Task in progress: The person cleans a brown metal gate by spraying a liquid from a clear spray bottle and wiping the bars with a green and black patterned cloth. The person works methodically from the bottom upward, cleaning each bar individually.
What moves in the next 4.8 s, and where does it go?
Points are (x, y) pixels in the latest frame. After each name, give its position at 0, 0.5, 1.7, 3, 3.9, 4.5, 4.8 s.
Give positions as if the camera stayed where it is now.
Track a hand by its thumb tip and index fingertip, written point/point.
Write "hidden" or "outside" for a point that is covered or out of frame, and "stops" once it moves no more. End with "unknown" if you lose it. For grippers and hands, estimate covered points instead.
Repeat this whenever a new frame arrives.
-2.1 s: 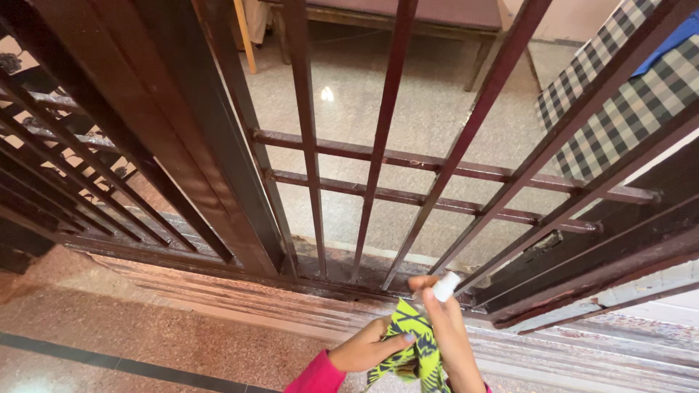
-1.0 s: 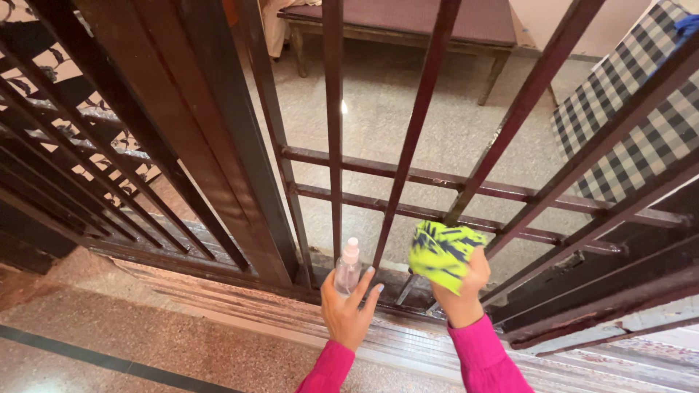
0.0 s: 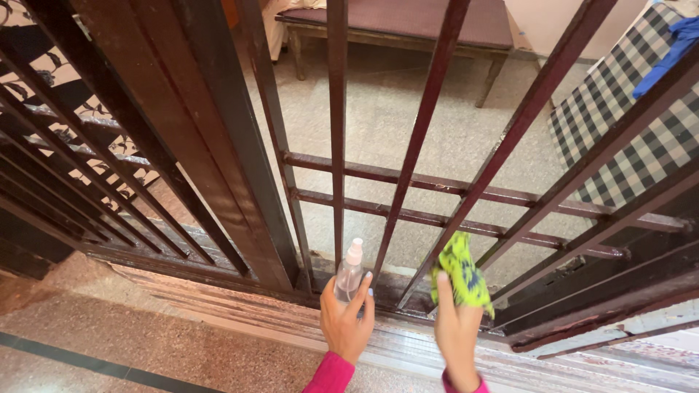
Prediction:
green and black patterned cloth: (462, 275) (410, 262) (413, 298) (421, 274) (412, 297) (425, 251) (418, 262)
right hand: (443, 277)/(442, 266) (429, 264)/(416, 267) (411, 298)/(405, 296) (427, 277)/(416, 280) (391, 316)/(398, 310) (425, 258)/(419, 245) (410, 273)/(402, 254)

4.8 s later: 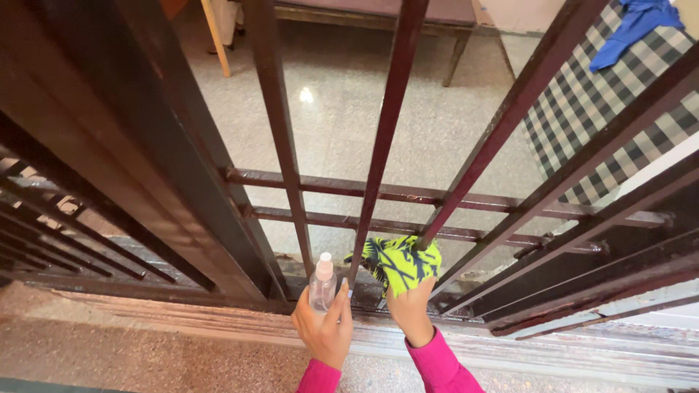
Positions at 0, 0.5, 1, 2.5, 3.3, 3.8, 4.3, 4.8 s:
clear spray bottle: (322, 285) (322, 285) (349, 309) (372, 364) (391, 331) (396, 310) (390, 308) (389, 307)
green and black patterned cloth: (401, 262) (380, 295) (404, 263) (421, 287) (452, 354) (457, 362) (469, 264) (423, 315)
left hand: (345, 297)/(345, 283) (340, 302)/(344, 285) (367, 313)/(346, 282) (374, 346)/(381, 328) (411, 338)/(409, 294) (411, 303)/(406, 275) (403, 308)/(402, 277) (401, 306)/(403, 278)
right hand: (394, 273)/(384, 256) (371, 306)/(368, 294) (403, 276)/(394, 266) (424, 299)/(419, 292) (482, 349)/(451, 326) (481, 362)/(461, 337) (469, 258)/(463, 256) (415, 325)/(415, 312)

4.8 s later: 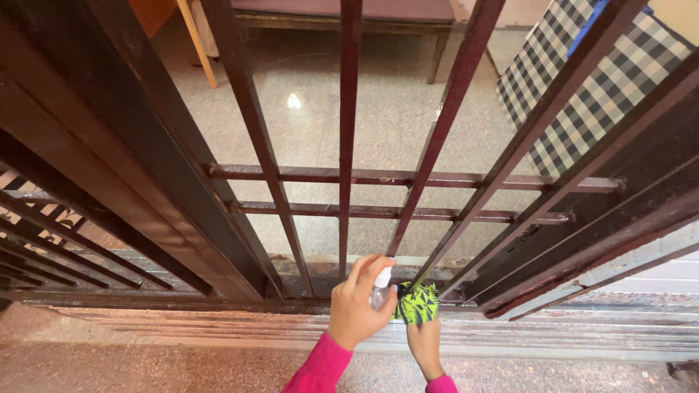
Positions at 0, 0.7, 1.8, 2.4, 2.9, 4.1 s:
clear spray bottle: (379, 289) (380, 287) (425, 292) (394, 281) stops
green and black patterned cloth: (417, 302) (433, 261) (507, 300) (469, 264) (443, 305) (440, 296)
left hand: (391, 288)/(390, 260) (389, 286)/(390, 259) (444, 286)/(438, 268) (407, 275)/(403, 254) stops
right hand: (410, 312)/(409, 300) (419, 271)/(419, 255) (510, 313)/(509, 293) (468, 277)/(472, 255) (435, 316)/(437, 304) (432, 309)/(433, 294)

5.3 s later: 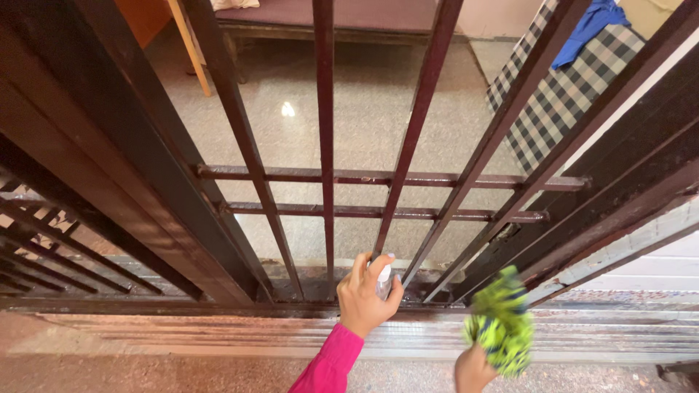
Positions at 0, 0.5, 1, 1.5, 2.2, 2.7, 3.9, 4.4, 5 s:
clear spray bottle: (383, 283) (383, 283) (385, 286) (385, 281) (347, 312) (331, 291) (331, 289) (330, 289) (322, 291)
green and black patterned cloth: (501, 322) (525, 246) (455, 329) (449, 236) (405, 330) (408, 293) (398, 273) (383, 272) (401, 326)
left hand: (393, 276)/(389, 256) (393, 275)/(389, 255) (394, 278)/(390, 257) (396, 278)/(391, 255) (367, 306)/(352, 280) (349, 280)/(329, 256) (347, 284)/(336, 263) (346, 285)/(335, 262) (333, 285)/(328, 262)
right hand: (485, 327)/(504, 315) (492, 258)/(494, 253) (450, 335)/(457, 318) (435, 249)/(433, 238) (403, 341)/(405, 321) (408, 310)/(407, 289) (377, 285)/(391, 266) (370, 286)/(368, 277) (403, 328)/(406, 320)

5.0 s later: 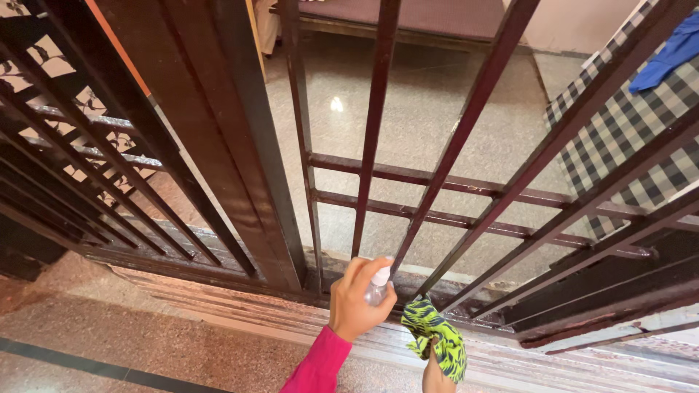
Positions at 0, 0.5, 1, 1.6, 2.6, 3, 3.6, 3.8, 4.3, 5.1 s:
clear spray bottle: (377, 287) (354, 290) (345, 287) (347, 286) (334, 296) (331, 296) (324, 297) stops
green and black patterned cloth: (435, 335) (426, 264) (392, 279) (405, 236) (396, 331) (391, 260) (365, 292) (365, 293) (366, 246) (356, 281)
left hand: (388, 283)/(388, 259) (366, 281)/(357, 263) (359, 285)/(353, 258) (361, 283)/(354, 259) (347, 290)/(339, 267) (345, 290)/(333, 266) (339, 293)/(327, 263) (339, 295)/(327, 265) (341, 297)/(325, 267) (337, 289)/(316, 261)
right hand: (437, 337)/(439, 330) (410, 280)/(411, 261) (382, 299)/(378, 280) (415, 245)/(407, 255) (401, 340)/(397, 333) (375, 275)/(378, 257) (353, 307)/(351, 291) (352, 301)/(353, 287) (360, 238)/(359, 241) (346, 288)/(348, 280)

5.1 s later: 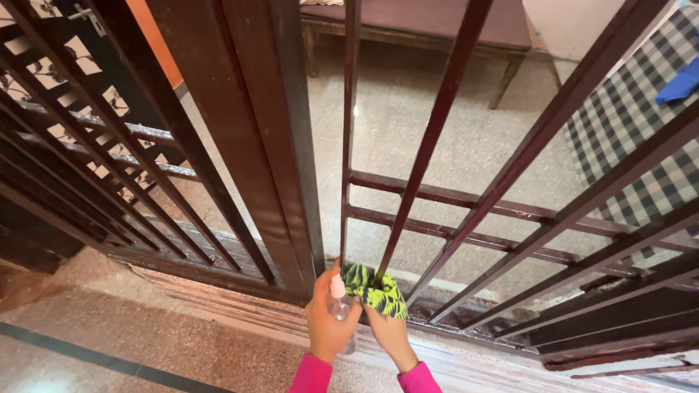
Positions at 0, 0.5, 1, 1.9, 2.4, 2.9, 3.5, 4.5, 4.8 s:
clear spray bottle: (341, 306) (339, 302) (341, 308) (323, 307) (307, 316) (323, 315) (331, 286) (320, 322) (314, 325)
green and black patterned cloth: (375, 290) (376, 252) (372, 264) (380, 291) (366, 228) (371, 285) (389, 333) (366, 304) (378, 246)
left hand: (357, 298)/(337, 269) (354, 293)/(332, 267) (358, 297)/(330, 273) (339, 305)/(327, 273) (324, 314)/(316, 285) (341, 313)/(333, 282) (351, 280)/(335, 251) (338, 318)/(323, 288) (333, 322)/(315, 294)
right hand: (364, 298)/(366, 289) (371, 255)/(364, 243) (364, 269)/(360, 250) (375, 310)/(375, 293) (350, 260)/(344, 240) (350, 314)/(352, 293) (383, 340)/(386, 329) (347, 321)/(343, 307) (366, 271)/(355, 248)

